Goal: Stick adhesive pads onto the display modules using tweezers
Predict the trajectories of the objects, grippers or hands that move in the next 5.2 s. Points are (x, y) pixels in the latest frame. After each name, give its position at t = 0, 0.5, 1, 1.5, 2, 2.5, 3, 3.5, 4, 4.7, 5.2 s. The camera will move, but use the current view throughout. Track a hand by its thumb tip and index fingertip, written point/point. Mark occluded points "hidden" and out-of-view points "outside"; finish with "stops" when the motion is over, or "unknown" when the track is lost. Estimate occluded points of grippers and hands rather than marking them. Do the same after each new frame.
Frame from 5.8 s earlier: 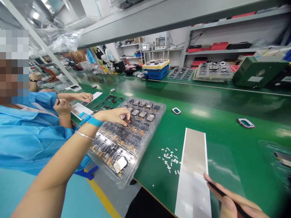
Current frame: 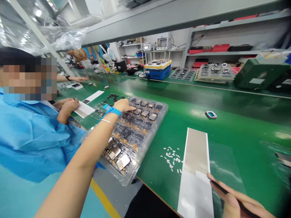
black tweezers with wrapped end: hidden (267, 212) outside outside outside outside outside outside outside stops
small display module: (131, 110) (146, 133) hidden hidden hidden (221, 202) (205, 180) (207, 177) stops
left hand: (133, 108)/(131, 105) (150, 136)/(150, 138) (217, 214)/outside outside outside (220, 200)/(223, 208) (204, 183)/(220, 168) (206, 182)/(214, 162) stops

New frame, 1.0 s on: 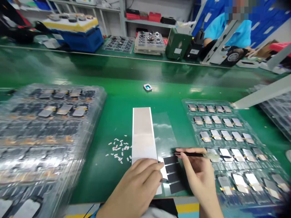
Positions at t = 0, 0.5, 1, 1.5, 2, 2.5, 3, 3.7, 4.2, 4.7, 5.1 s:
black tweezers with wrapped end: (201, 155) (208, 160) (208, 159) (212, 168) (198, 180) (192, 173) (192, 173) (191, 174) (191, 176) (192, 177) (190, 169)
small display module: hidden hidden hidden (160, 165) (147, 157) (147, 154) stops
left hand: (158, 178)/(163, 185) (171, 177)/(176, 179) (170, 175)/(177, 179) (160, 164)/(162, 169) (147, 159)/(156, 139) (148, 158)/(152, 136) stops
right hand: (182, 152)/(184, 151) (190, 158)/(192, 156) (190, 158)/(193, 156) (194, 162)/(200, 163) (171, 167)/(179, 172) (168, 162)/(176, 166) (167, 160)/(175, 165) (166, 162)/(175, 167) (166, 161)/(174, 166) (166, 163)/(174, 168) (167, 159)/(174, 164)

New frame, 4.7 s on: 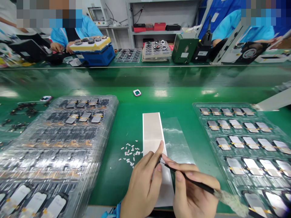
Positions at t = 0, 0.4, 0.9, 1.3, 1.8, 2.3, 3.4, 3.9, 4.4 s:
black tweezers with wrapped end: (209, 190) (207, 180) (207, 180) (207, 186) (207, 187) (210, 187) hidden hidden (187, 179)
small display module: (159, 160) (158, 161) (158, 160) (159, 160) (159, 161) (158, 165) (74, 165) stops
small display module: (72, 118) (72, 118) (72, 118) (72, 118) (72, 118) (72, 118) (72, 118) (76, 118) (68, 137)
left hand: (158, 163)/(163, 141) (158, 165)/(163, 142) (158, 163)/(163, 141) (157, 163)/(164, 143) (158, 165)/(164, 143) (160, 165)/(166, 144) (75, 164)/(78, 163) (75, 115)/(72, 114) (77, 134)/(76, 134)

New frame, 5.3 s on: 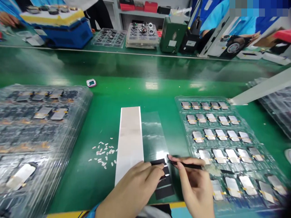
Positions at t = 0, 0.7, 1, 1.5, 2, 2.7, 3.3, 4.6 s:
black tweezers with wrapped end: (199, 167) (198, 166) (199, 165) (200, 165) (214, 174) (191, 187) (183, 184) (181, 186)
small display module: hidden hidden hidden hidden (157, 171) (143, 163) (141, 158) (142, 157)
left hand: (153, 178)/(164, 180) (153, 176)/(164, 177) (154, 177)/(164, 178) (155, 174)/(166, 175) (156, 171)/(162, 170) (145, 164)/(151, 140) (141, 164)/(144, 137) (140, 162)/(145, 137)
right hand: (180, 165)/(182, 163) (180, 166)/(182, 165) (181, 164)/(185, 162) (181, 163)/(186, 161) (193, 166)/(199, 169) (166, 171)/(174, 177) (160, 168)/(168, 174) (157, 169)/(165, 176)

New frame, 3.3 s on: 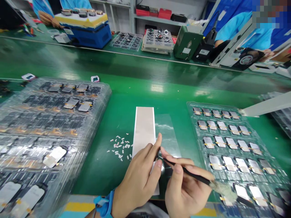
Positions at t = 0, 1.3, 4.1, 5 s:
small display module: (157, 154) (157, 154) (34, 156) (34, 156)
small display module: (71, 104) (71, 104) (71, 104) (1, 147)
left hand: (158, 160)/(163, 135) (156, 158)/(163, 135) (52, 108)/(52, 105) (6, 141)/outside

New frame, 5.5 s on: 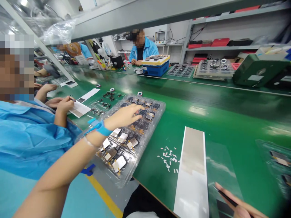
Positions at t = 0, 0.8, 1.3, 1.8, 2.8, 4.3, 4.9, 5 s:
small display module: (150, 116) (153, 124) (188, 168) outside outside (203, 182) (205, 175) (205, 175)
left hand: (141, 117)/(144, 112) (153, 125)/(155, 126) outside outside outside (203, 182)/(217, 174) (207, 183)/(215, 161) (206, 183)/(214, 161)

